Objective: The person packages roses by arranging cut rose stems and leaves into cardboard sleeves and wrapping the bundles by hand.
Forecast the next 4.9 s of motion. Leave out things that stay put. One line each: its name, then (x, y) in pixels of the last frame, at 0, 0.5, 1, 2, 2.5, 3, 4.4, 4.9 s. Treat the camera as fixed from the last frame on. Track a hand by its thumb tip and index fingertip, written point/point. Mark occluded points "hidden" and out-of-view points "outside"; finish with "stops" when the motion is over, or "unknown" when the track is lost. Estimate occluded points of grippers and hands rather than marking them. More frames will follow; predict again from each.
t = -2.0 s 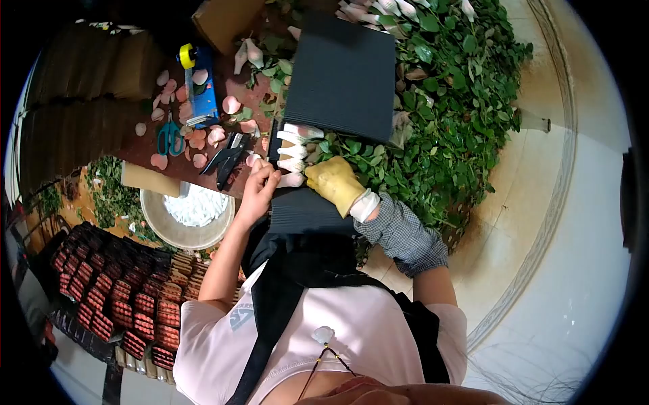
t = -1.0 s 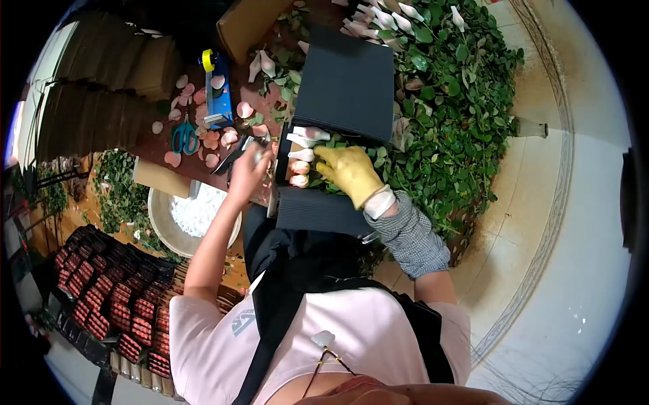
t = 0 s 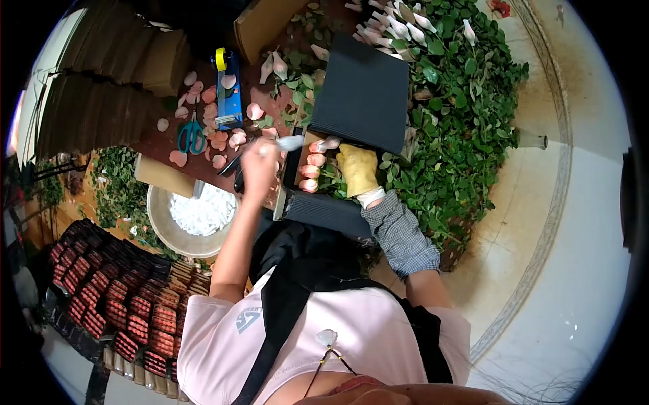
black corrugated wrapping sheet: (357, 116) (357, 116) (357, 116) (357, 116) (357, 116) (357, 116) (357, 116) (361, 103)
white mesh bud sleeves: (286, 144) (313, 147) (208, 195) hidden hidden hidden hidden hidden
left hand: (273, 146)/(276, 148) (312, 150)/(303, 150) (234, 191)/(231, 184) (307, 188)/(314, 173) (306, 187)/(312, 174) (306, 176)/(308, 165) (285, 137)/(286, 136) (321, 176)/(317, 166)
right hand: (339, 152)/(344, 152) (341, 150)/(345, 152) (340, 160)/(342, 146) (321, 181)/(324, 174) (320, 166)/(328, 159) (328, 164)/(328, 151) (329, 155)/(329, 148) (400, 118)/(410, 105)

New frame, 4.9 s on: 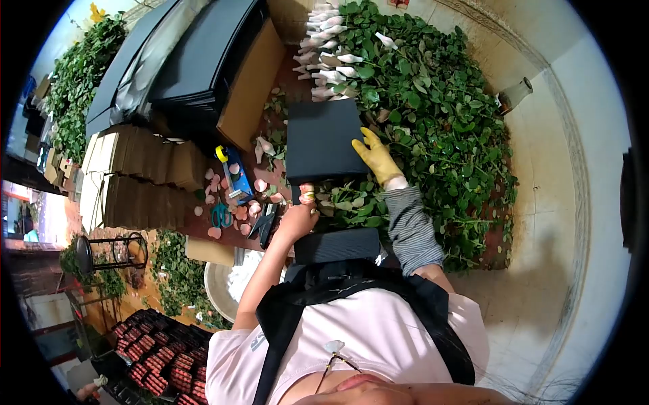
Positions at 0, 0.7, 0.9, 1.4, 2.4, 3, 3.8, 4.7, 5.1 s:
black corrugated wrapping sheet: (327, 147) (334, 211) (333, 210) (337, 215) (333, 218) (335, 220) (337, 203) (337, 204) (332, 202)
small brown cardboard piece: hidden hidden hidden (182, 159) (298, 205) (312, 205) (319, 200) (320, 201) (312, 190)
long-stemmed pink rose: hidden hidden hidden hidden hidden hidden hidden (462, 184) (380, 219)
left hand: (317, 214)/(313, 208) (264, 224)/(265, 211) (189, 171)/(181, 166) (191, 173)/(171, 168) (289, 201)/(294, 204) (309, 231)/(327, 231) (323, 222)/(319, 218) (322, 214)/(319, 205) (320, 211)/(316, 200)
right hand: (354, 142)/(362, 129) (328, 218)/(315, 197) (331, 224)/(319, 200) (331, 224)/(318, 199) (332, 223)/(323, 201) (323, 224)/(309, 192) (372, 170)/(359, 160) (477, 197)/(474, 192) (384, 221)/(386, 219)

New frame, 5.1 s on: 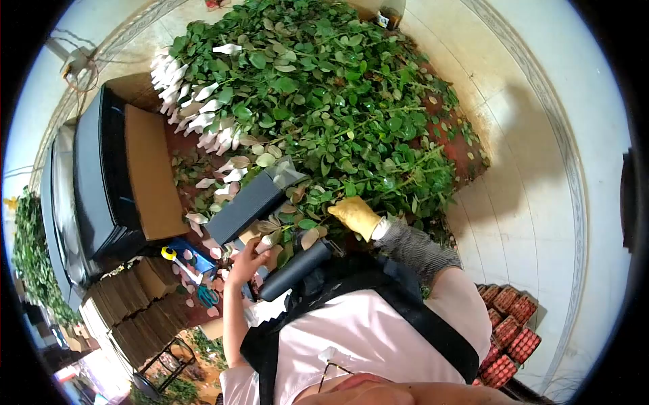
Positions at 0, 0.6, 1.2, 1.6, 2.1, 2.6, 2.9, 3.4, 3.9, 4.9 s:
long-stemmed pink rose: (330, 216) (321, 227) (321, 227) hidden hidden hidden hidden hidden hidden hidden
long-stemmed pink rose: hidden (306, 134) (337, 224) (334, 217) (334, 217) (334, 217) (334, 217) (334, 217) hidden hidden
long-stemmed pink rose: hidden hidden hidden hidden hidden (314, 138) (283, 101) (351, 89) (330, 216) (335, 213)
left hand: (269, 251)/(262, 239) (267, 252)/(261, 240) (266, 253)/(263, 244) (272, 252)/(261, 240) (278, 262)/(261, 242) (276, 258)/(260, 242) (277, 258)/(260, 242) (276, 263)/(266, 249) (266, 255)/(261, 247) (265, 267)/(259, 256)
right hand: (334, 216)/(334, 213) (315, 139)/(312, 128) (358, 218)/(354, 217) (346, 206)/(341, 198) (345, 208)/(340, 196) (323, 146)/(320, 141) (301, 101)/(294, 95) (382, 105)/(378, 94) (359, 194)/(350, 198) (365, 210)/(366, 203)

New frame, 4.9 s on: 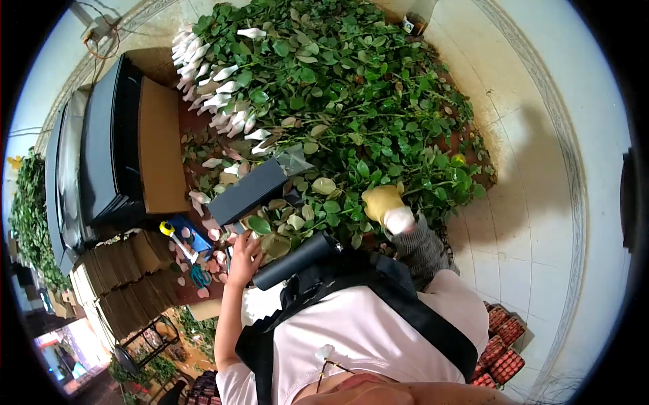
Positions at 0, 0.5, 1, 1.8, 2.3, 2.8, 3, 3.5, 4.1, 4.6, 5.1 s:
long-stemmed pink rose: hidden (347, 126) (354, 98) (327, 196) (334, 198) stops
long-stemmed pink rose: hidden hidden hidden hidden (338, 137) (344, 107) (338, 119) hidden hidden hidden hidden
long-stemmed pink rose: hidden hidden hidden hidden hidden hidden hidden (323, 88) (333, 120) hidden hidden
long-stemmed pink rose: hidden hidden hidden hidden hidden hidden hidden hidden hidden (325, 94) (330, 72)
left hand: (262, 253)/(258, 242) (262, 251)/(258, 239) (265, 249)/(260, 236) (262, 248)/(253, 230) stops
right hand: (369, 209)/(371, 203) (357, 140)/(355, 119) (387, 105)/(380, 91) (340, 191)/(331, 186) (338, 150)/(335, 140) (354, 94)/(355, 87) (348, 102)/(348, 96) (335, 89)/(329, 83) (349, 121)/(345, 114) (348, 87)/(338, 81) (386, 60)/(382, 43)

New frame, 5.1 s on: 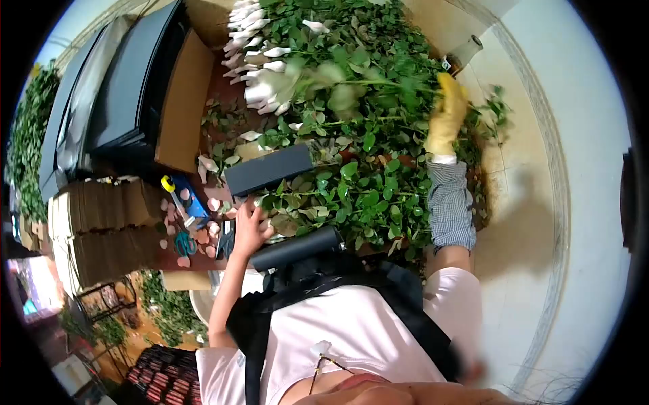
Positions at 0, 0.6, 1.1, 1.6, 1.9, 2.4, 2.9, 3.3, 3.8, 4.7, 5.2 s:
long-stemmed pink rose: (380, 84) (354, 184) (341, 184) (341, 184) (341, 184) (341, 184) (341, 184) (341, 184) (341, 184) (338, 182) (333, 183)
white mesh bud sleeves: hidden hidden hidden (262, 223) (266, 231) (266, 236) (256, 238) (261, 224) (255, 214) (257, 199) (260, 196)
left hand: (269, 228)/(261, 207) (271, 227)/(264, 211) (268, 225)/(261, 208) (240, 226)/(237, 218) (265, 237)/(258, 244) (264, 237)/(258, 240) (239, 238)/(243, 242) (259, 226)/(250, 230) (251, 214)/(247, 216) (244, 206)/(244, 205) (260, 204)/(254, 202)
right hand: (439, 91)/(441, 76) (390, 185)/(382, 178) (375, 199)/(378, 183) (342, 203)/(341, 180) (285, 234)/(287, 226) (285, 235)/(282, 227) (292, 231)/(292, 226) (284, 223)/(289, 215) (278, 210)/(282, 202) (287, 193)/(289, 193) (286, 192)/(290, 193)

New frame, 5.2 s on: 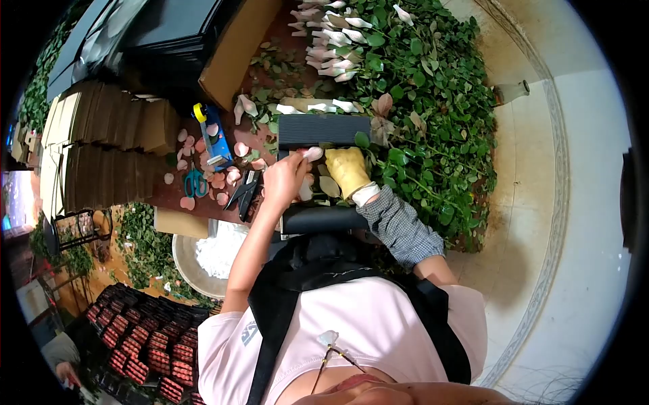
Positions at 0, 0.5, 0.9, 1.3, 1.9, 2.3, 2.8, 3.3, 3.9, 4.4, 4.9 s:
black corrugated wrapping sheet: (328, 174) (328, 174) (328, 174) (328, 174) (328, 174) (328, 174) (328, 174) (349, 183) (340, 180) (321, 177) (325, 179)
small brown cardboard piece: hidden hidden hidden hidden hidden hidden hidden hidden hidden (154, 124) (172, 146)
long-stemmed pink rose: (380, 165) (376, 166) (376, 166) (376, 166) (376, 166) (376, 166) (379, 166) (411, 183) hidden hidden hidden
white mesh bud sleeves: (308, 155) (212, 231) hidden hidden hidden hidden hidden hidden hidden hidden hidden
left hand: (306, 163)/(298, 159) (220, 234)/(202, 225) (281, 185)/(285, 184) (300, 191)/(300, 186) (310, 193)/(306, 187) (302, 172)/(291, 156) (302, 174)/(294, 160) (299, 171)/(290, 160) (288, 174)/(287, 161) (156, 131)/(145, 134) (188, 162)/(165, 146)
right hand: (329, 159)/(332, 162) (324, 178)/(322, 165) (307, 201)/(314, 188) (314, 194)/(312, 189) (318, 169)/(322, 162) (317, 176)/(318, 169) (315, 166)/(311, 156) (356, 232)/(339, 219) (326, 220)/(313, 180) (314, 188)/(304, 155) (313, 187)/(304, 155)

